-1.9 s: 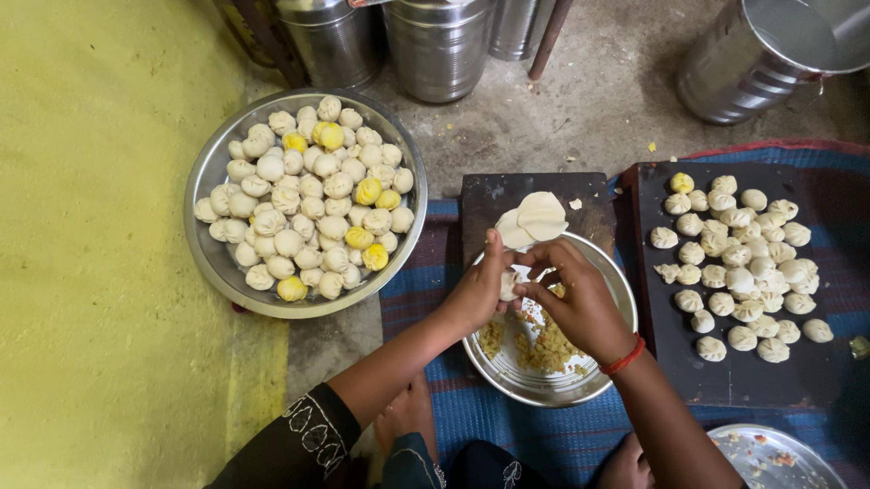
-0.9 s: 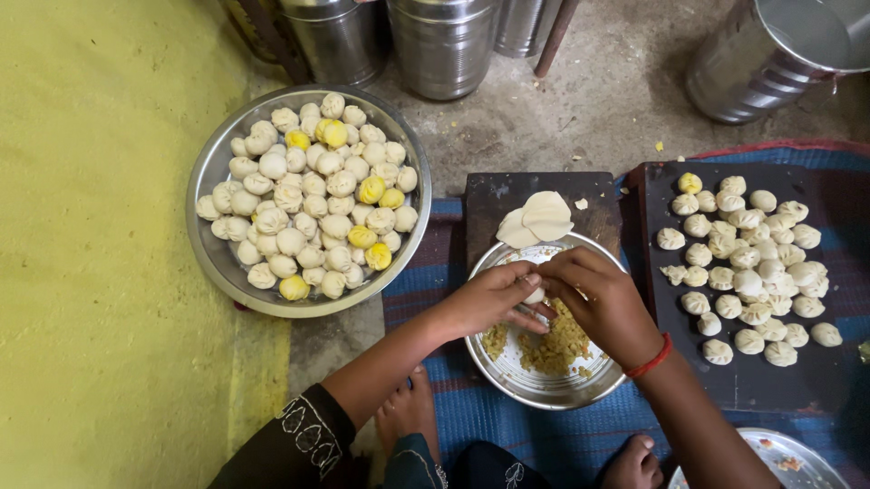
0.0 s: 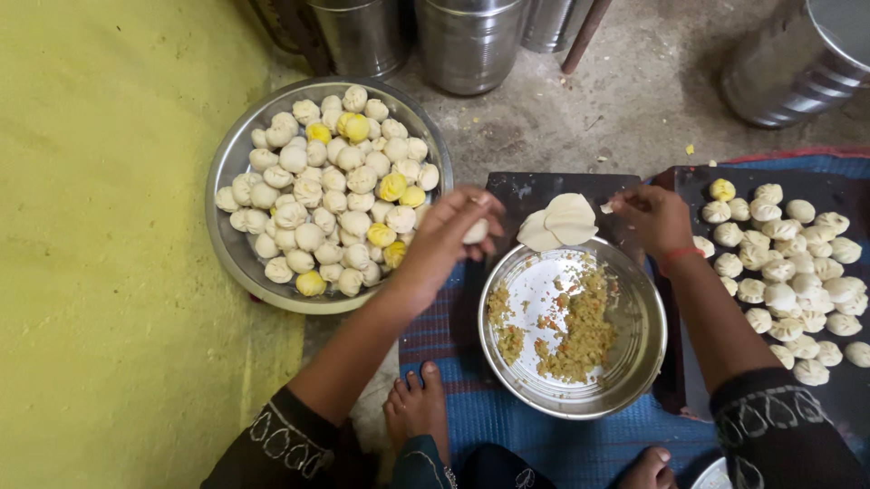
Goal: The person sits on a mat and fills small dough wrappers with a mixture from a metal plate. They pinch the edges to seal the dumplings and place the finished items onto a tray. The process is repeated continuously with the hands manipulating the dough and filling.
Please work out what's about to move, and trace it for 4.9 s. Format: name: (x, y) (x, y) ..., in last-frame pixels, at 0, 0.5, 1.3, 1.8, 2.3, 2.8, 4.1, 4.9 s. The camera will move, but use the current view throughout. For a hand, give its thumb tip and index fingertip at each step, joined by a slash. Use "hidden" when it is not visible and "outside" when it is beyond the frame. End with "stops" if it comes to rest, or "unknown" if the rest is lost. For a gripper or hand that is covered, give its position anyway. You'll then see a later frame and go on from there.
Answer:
white pleated dumpling: (474, 231) (387, 234) (238, 238) stops
round dough wrapper / dumpling: (570, 219) (556, 210) (522, 267) (551, 266) (545, 253) (544, 259) (549, 284) (554, 284)
left hand: (485, 201)/(496, 207) (311, 163)/(287, 147) (500, 237)/(524, 244) (551, 278)/(550, 254) (525, 229)/(546, 217) (529, 236)/(543, 230) (543, 273)/(558, 265) (549, 272)/(560, 267)
right hand: (617, 208)/(616, 200) (548, 256)/(564, 223) (578, 261)/(574, 249) (570, 344)/(555, 308) (557, 319)/(553, 294) (558, 345)/(533, 310) (567, 295)/(559, 280) (580, 297)/(576, 282)

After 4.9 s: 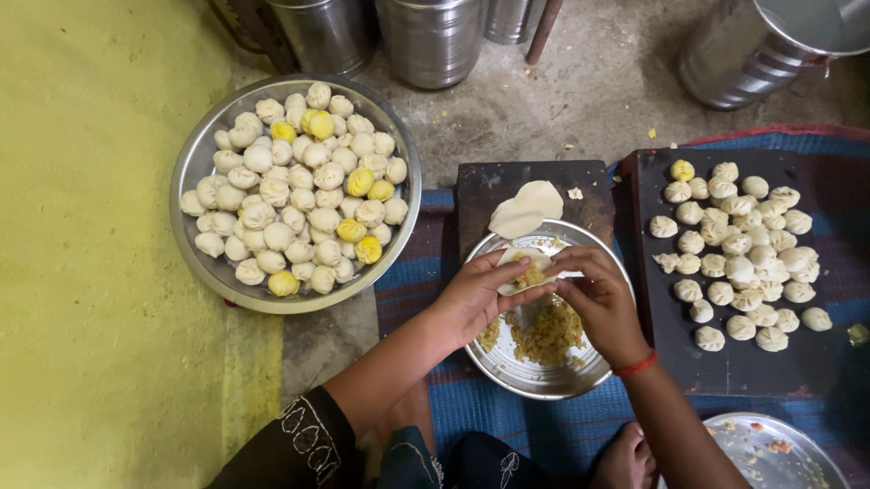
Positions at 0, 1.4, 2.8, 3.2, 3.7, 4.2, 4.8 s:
round dough wrapper / dumpling: (526, 272) (532, 295) (531, 279) (532, 283) (530, 277) (528, 279) (522, 276)
left hand: (524, 261)/(535, 256) (536, 285)/(545, 287) (538, 278)/(546, 270) (535, 282)/(543, 274) (528, 274)/(536, 264) (527, 274)/(538, 268) (524, 265)/(531, 273)
right hand: (555, 284)/(551, 270) (549, 293)/(548, 289) (552, 280)/(551, 274) (540, 289)/(550, 277) (544, 279)/(546, 271) (534, 284)/(545, 274) (529, 282)/(536, 267)

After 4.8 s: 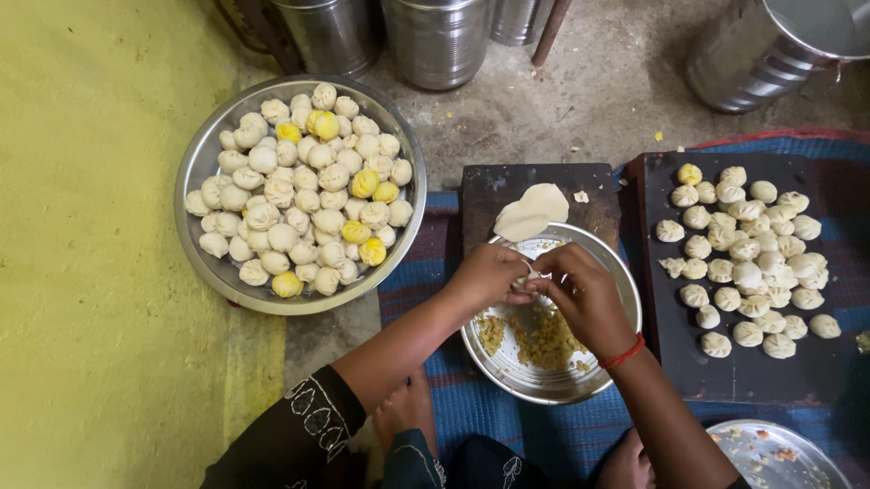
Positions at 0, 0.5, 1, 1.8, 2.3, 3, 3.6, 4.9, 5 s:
round dough wrapper / dumpling: (526, 278) (526, 272) (522, 280) (522, 279) (532, 278) (514, 257) (501, 263) (740, 225) (740, 225)
left hand: (528, 267)/(534, 276) (513, 230)/(530, 261) (498, 225)/(542, 266) (509, 227)/(543, 265) (543, 271)/(548, 278) (516, 239)/(541, 245) (500, 239)/(520, 242) (464, 234)/(491, 248) (466, 231)/(493, 247)
right hand: (533, 285)/(541, 269) (536, 274)/(540, 267) (527, 287)/(534, 269) (536, 285)/(533, 273) (548, 282)/(545, 265) (599, 211)/(600, 201) (543, 254)/(546, 222) (518, 250)/(520, 221) (523, 246)/(514, 224)

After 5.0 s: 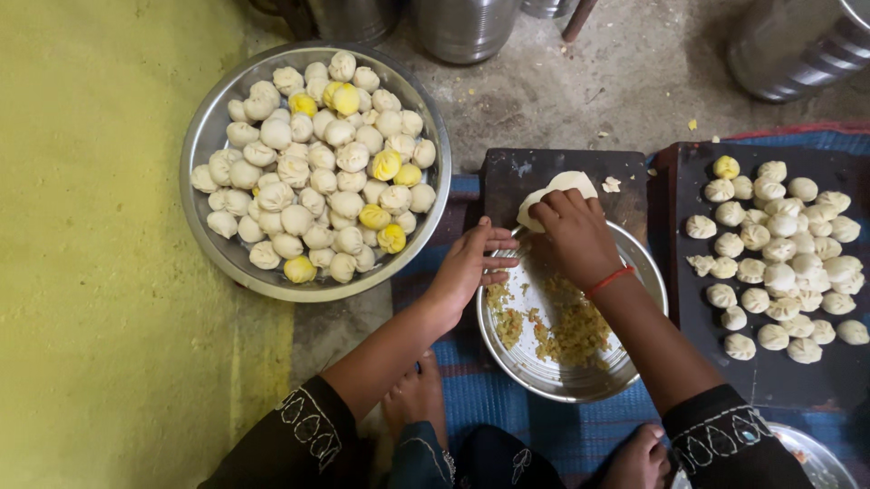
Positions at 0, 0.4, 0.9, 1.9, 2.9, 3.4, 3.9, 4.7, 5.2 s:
round dough wrapper / dumpling: (536, 212) (536, 205) (544, 212) (494, 229) (523, 253) (525, 263) (537, 284) (549, 275) (550, 275)
flat round dough wrapper: (572, 183) (572, 183) (569, 199) (543, 201) stops
left hand: (483, 219)/(509, 236) (488, 221)/(514, 240) (543, 204)/(548, 198) (477, 211)/(499, 207) (508, 231)/(527, 230) (512, 242)/(529, 241) (526, 255)/(546, 261) (537, 262)/(559, 263) (553, 269)/(564, 262)
right hand: (541, 238)/(533, 214) (556, 207)/(549, 205) (586, 188)/(579, 186) (538, 262)/(545, 238) (544, 348)/(528, 317) (563, 304)/(557, 284) (552, 291)/(547, 267) (609, 265)/(600, 255) (575, 293)/(571, 280)

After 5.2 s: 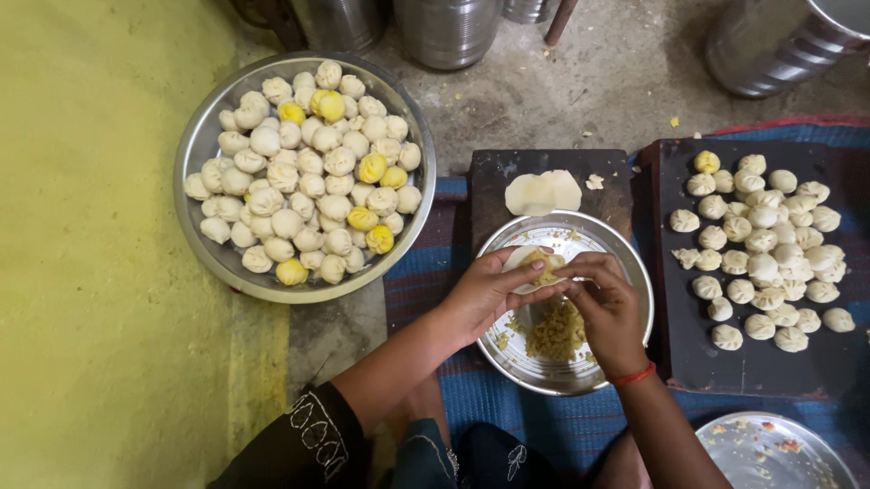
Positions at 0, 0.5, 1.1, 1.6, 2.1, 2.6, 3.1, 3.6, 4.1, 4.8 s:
round dough wrapper / dumpling: (536, 269) (533, 279) (536, 290) (538, 286) (542, 283) (543, 267) (542, 277) (542, 275) (547, 282) (534, 292)
left hand: (539, 263)/(550, 256) (544, 277)/(553, 271) (544, 282)/(556, 280) (544, 281)/(554, 273) (544, 276)/(554, 270) (546, 268)/(557, 260) (542, 276)/(553, 266) (543, 270)/(553, 267) (537, 277)/(546, 270) (540, 269)/(544, 274)

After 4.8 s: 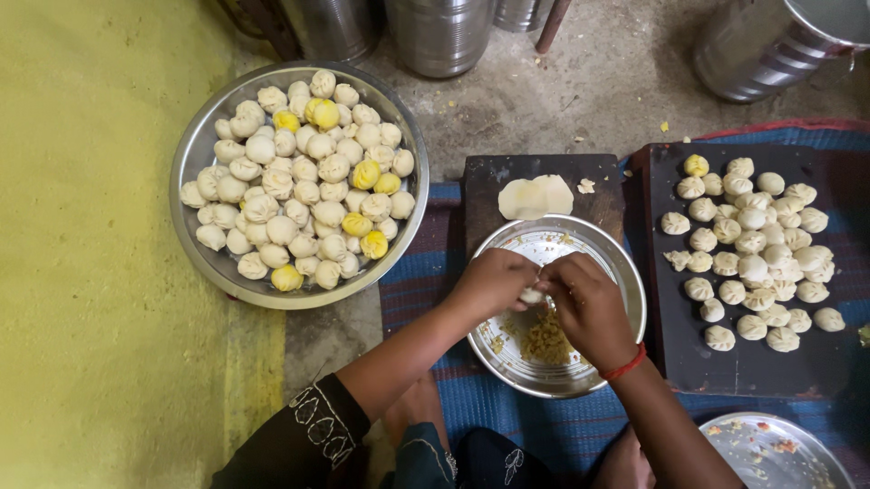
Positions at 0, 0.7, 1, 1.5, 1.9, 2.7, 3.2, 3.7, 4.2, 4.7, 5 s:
round dough wrapper / dumpling: (531, 292) (529, 275) (530, 279) (547, 263) (558, 251) (569, 266) (588, 270) (579, 287) (580, 248) (569, 219) (526, 233)
left hand: (537, 270)/(542, 275) (510, 238)/(533, 268) (513, 224)/(540, 263) (542, 200)/(558, 268) (548, 171)/(578, 243) (568, 184)/(605, 249) (601, 234)/(611, 258) (597, 277)/(593, 289) (595, 232)/(605, 249) (586, 212)/(591, 206) (533, 202)/(540, 218)
right hand: (544, 285)/(545, 279) (533, 287)/(544, 281) (544, 278)/(546, 276) (557, 265)/(566, 263) (574, 248)/(585, 242) (588, 274)/(586, 263) (611, 287)/(612, 265) (603, 296)/(605, 280) (640, 204)/(646, 194) (609, 183)/(613, 175) (519, 244)/(529, 215)

